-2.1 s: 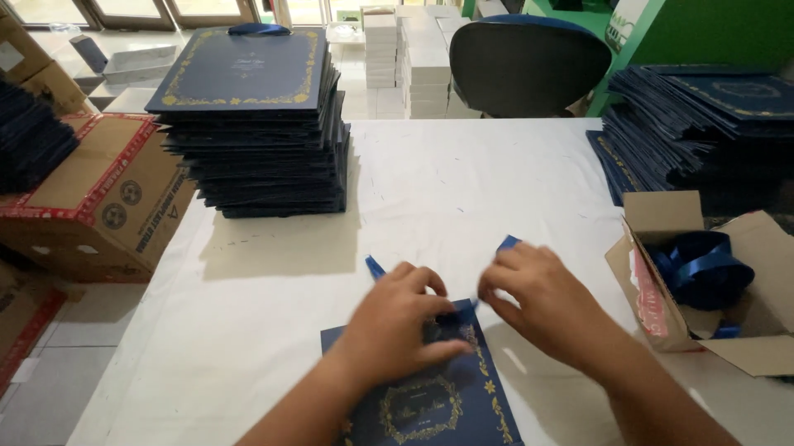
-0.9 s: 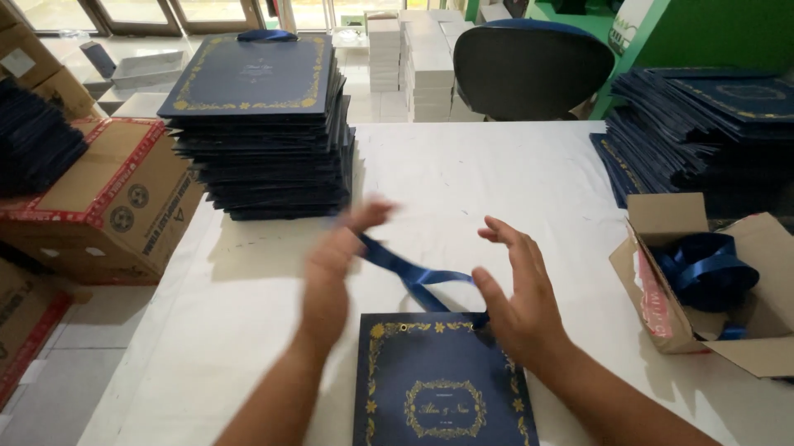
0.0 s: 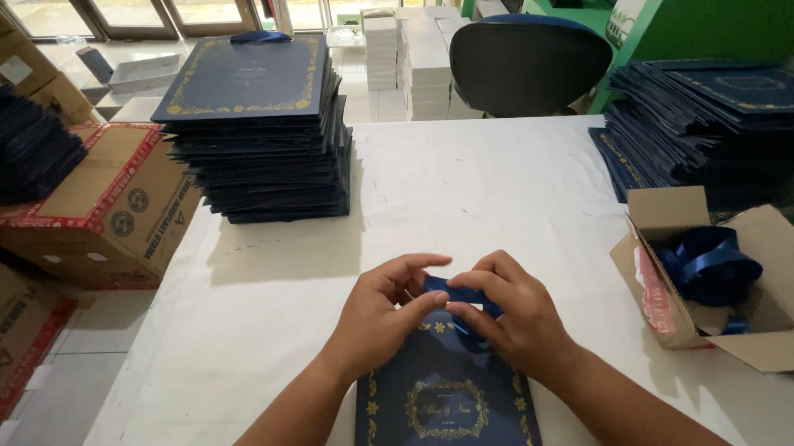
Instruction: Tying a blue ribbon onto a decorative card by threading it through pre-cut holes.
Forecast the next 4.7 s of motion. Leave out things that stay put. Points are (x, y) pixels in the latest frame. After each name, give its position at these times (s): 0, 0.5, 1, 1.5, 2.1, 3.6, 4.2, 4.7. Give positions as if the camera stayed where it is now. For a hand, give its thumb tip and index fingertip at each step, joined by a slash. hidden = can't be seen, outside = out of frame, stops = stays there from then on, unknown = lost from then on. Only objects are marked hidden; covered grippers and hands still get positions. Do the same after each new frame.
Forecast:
blue satin ribbon: (457, 300) (463, 304) (460, 309) (460, 317) (461, 322) (469, 344) (468, 340) (469, 333)
left hand: (445, 293)/(452, 261) (438, 293)/(440, 286) (448, 301)/(447, 294) (445, 293)/(447, 292) (445, 292)/(448, 290) (444, 297)/(449, 289) (442, 296)/(442, 312) (407, 344)/(393, 325)
right hand: (454, 306)/(453, 280) (454, 299)/(448, 277) (456, 299)/(449, 291) (457, 294)/(455, 296) (458, 289)/(453, 292) (451, 294)/(449, 303) (450, 305)/(450, 299) (496, 264)/(490, 269)

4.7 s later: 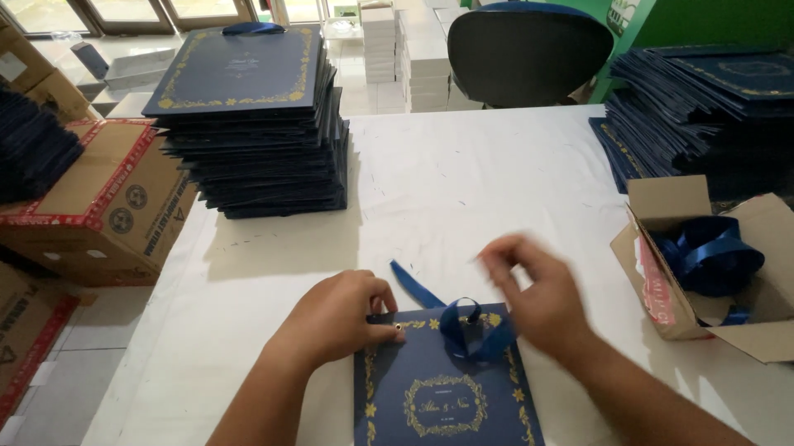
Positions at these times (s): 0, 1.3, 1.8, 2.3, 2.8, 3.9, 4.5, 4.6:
navy card bag with gold floral border: (444, 399) (491, 336) (493, 337) (497, 341) (486, 392) (462, 412) stops
blue satin ribbon: (465, 328) (472, 244) (471, 245) (468, 260) (425, 303) (455, 312) (452, 319) (453, 320)
left hand: (404, 339)/(389, 321) (405, 286)/(439, 288) (423, 292)/(443, 290) (429, 301)/(432, 294) (341, 246)/(342, 219) (422, 288)/(414, 292) (425, 284)/(407, 302) (426, 291)/(407, 306)
right hand: (493, 259)/(487, 263) (451, 305)/(454, 304) (448, 304)/(452, 306) (425, 335)/(434, 287) (446, 317)/(448, 269) (468, 308)/(476, 310) (474, 255)/(487, 277) (471, 278)/(485, 290)

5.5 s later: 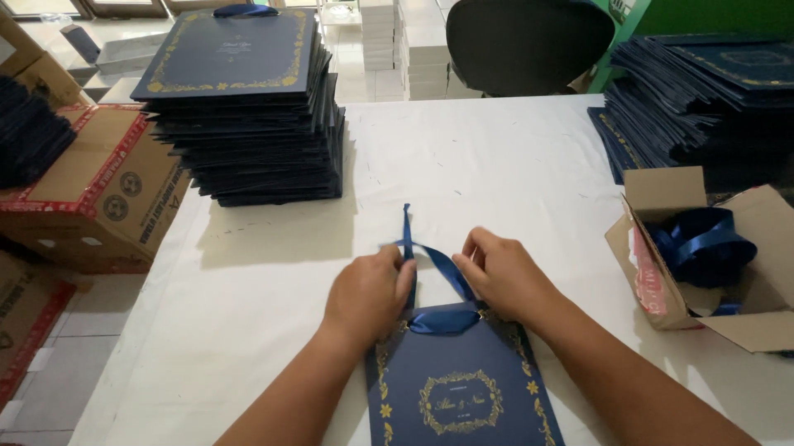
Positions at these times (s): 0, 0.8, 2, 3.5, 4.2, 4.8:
navy card bag with gold floral border: (460, 396) (458, 391) (458, 391) (458, 391) (438, 368) (421, 351)
blue satin ribbon: (443, 312) (444, 304) (440, 282) (446, 284) (431, 261) (424, 249)
left hand: (412, 263)/(400, 269) (408, 219)/(403, 209) (431, 211)/(429, 214) (427, 226)/(437, 217) (392, 199)/(402, 195) (391, 200)/(400, 198)
right hand: (458, 260)/(466, 262) (451, 219)/(447, 217) (432, 220)/(429, 215) (430, 234)/(429, 240) (424, 255)/(431, 237) (436, 248)/(425, 260)

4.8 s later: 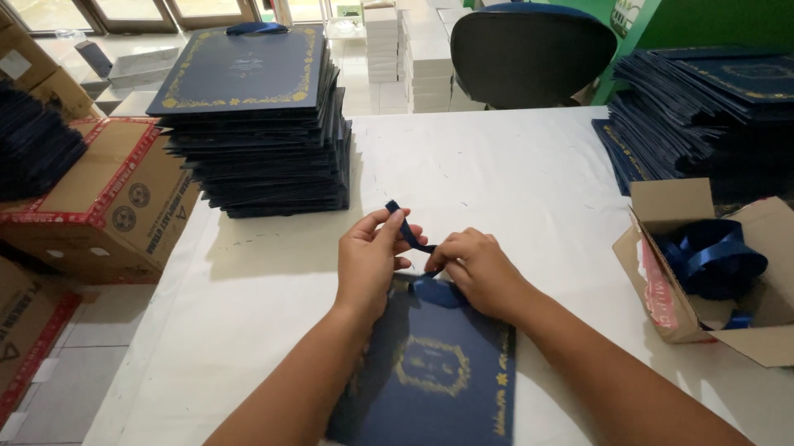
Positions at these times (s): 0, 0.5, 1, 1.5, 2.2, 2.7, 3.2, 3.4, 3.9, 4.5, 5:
navy card bag with gold floral border: (431, 365) (424, 344) (420, 350) (416, 357) (416, 358) (417, 362) (429, 354) (429, 352) (426, 355) (431, 359) (434, 364)
blue satin ribbon: (432, 263) (435, 247) (429, 261) (428, 264) (433, 267) (438, 267) (446, 256) (447, 257) (442, 255) stops
left hand: (399, 214)/(408, 212) (418, 237)/(410, 199) (416, 257)/(415, 195) (425, 262)/(407, 198) (425, 258)/(420, 204) (424, 255)/(417, 186) (432, 245)/(430, 219) (444, 244)/(449, 225) (433, 243)/(439, 236) (427, 237)/(432, 231) (427, 231)/(434, 224)
right hand: (444, 262)/(433, 273) (440, 250)/(439, 256) (427, 267)/(436, 277) (438, 261)/(439, 271) (436, 264)/(442, 274) (435, 268)/(434, 253) (449, 249)/(447, 245) (453, 243)/(452, 238) (447, 248)/(447, 235) (444, 240)/(440, 234) (443, 241)/(438, 244)

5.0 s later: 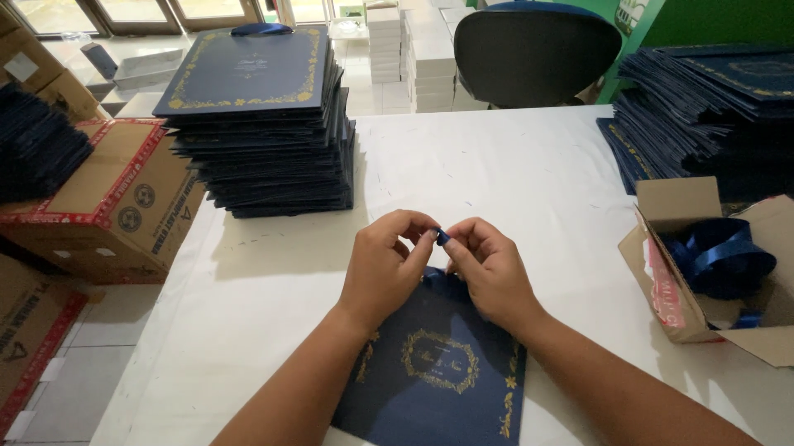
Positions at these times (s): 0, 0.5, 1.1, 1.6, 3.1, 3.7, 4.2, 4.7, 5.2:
navy card bag with gold floral border: (438, 364) (436, 366) (428, 368) (427, 365) (451, 352) (539, 439) (551, 428) (538, 390) (547, 381)
blue satin ribbon: (442, 254) (448, 258) (448, 259) (449, 270) (479, 228) (537, 392) outside (539, 426) (546, 410)
left hand: (431, 231)/(438, 224) (451, 262)/(457, 219) (447, 255)/(454, 252) (447, 252)/(452, 246) (424, 262)/(422, 255) outside outside (500, 426)/(456, 409) (501, 401)/(465, 412)
right hand: (447, 241)/(441, 244) (447, 242)/(444, 238) (449, 232)/(442, 234) (450, 251)/(456, 251) (521, 163)/(513, 168) outside/(529, 407) outside outside/(587, 426) (600, 425)/(623, 401)

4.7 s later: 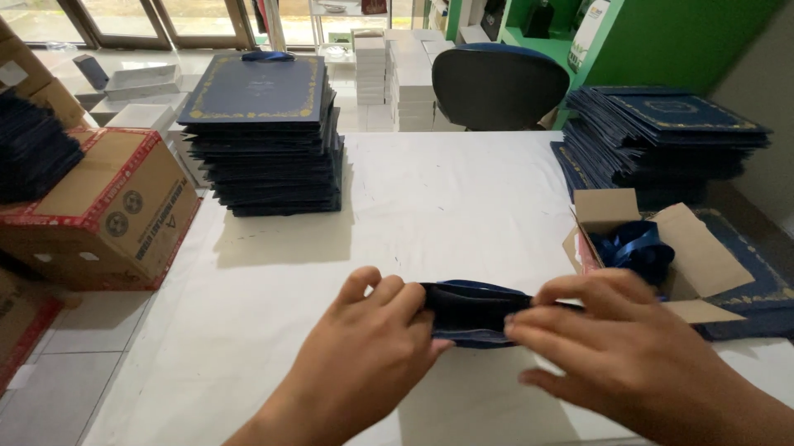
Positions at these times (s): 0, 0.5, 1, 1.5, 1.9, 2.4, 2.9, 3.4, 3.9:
navy card bag with gold floral border: (478, 316) (484, 310) (462, 259) (447, 258) (353, 287) (292, 197) (265, 88) (257, 82) (246, 85)
blue satin ribbon: (478, 342) (483, 331) (468, 228) (440, 192) (365, 151) (262, 94) hidden hidden hidden
left hand: (450, 345)/(418, 335) (449, 318)/(423, 326) (412, 237)/(412, 249) (395, 235)/(386, 224) (366, 228)/(389, 256) (365, 250)/(367, 258) (355, 253)/(360, 253) (343, 263)/(363, 260) (342, 264)/(364, 260)
right hand: (527, 386)/(509, 335) (525, 348)/(542, 331) (513, 258)/(506, 256) (502, 228)/(479, 229) (410, 275)/(416, 256) (368, 177)/(356, 202) (323, 77)/(330, 70) (318, 68)/(318, 52) (260, 80)/(256, 89)

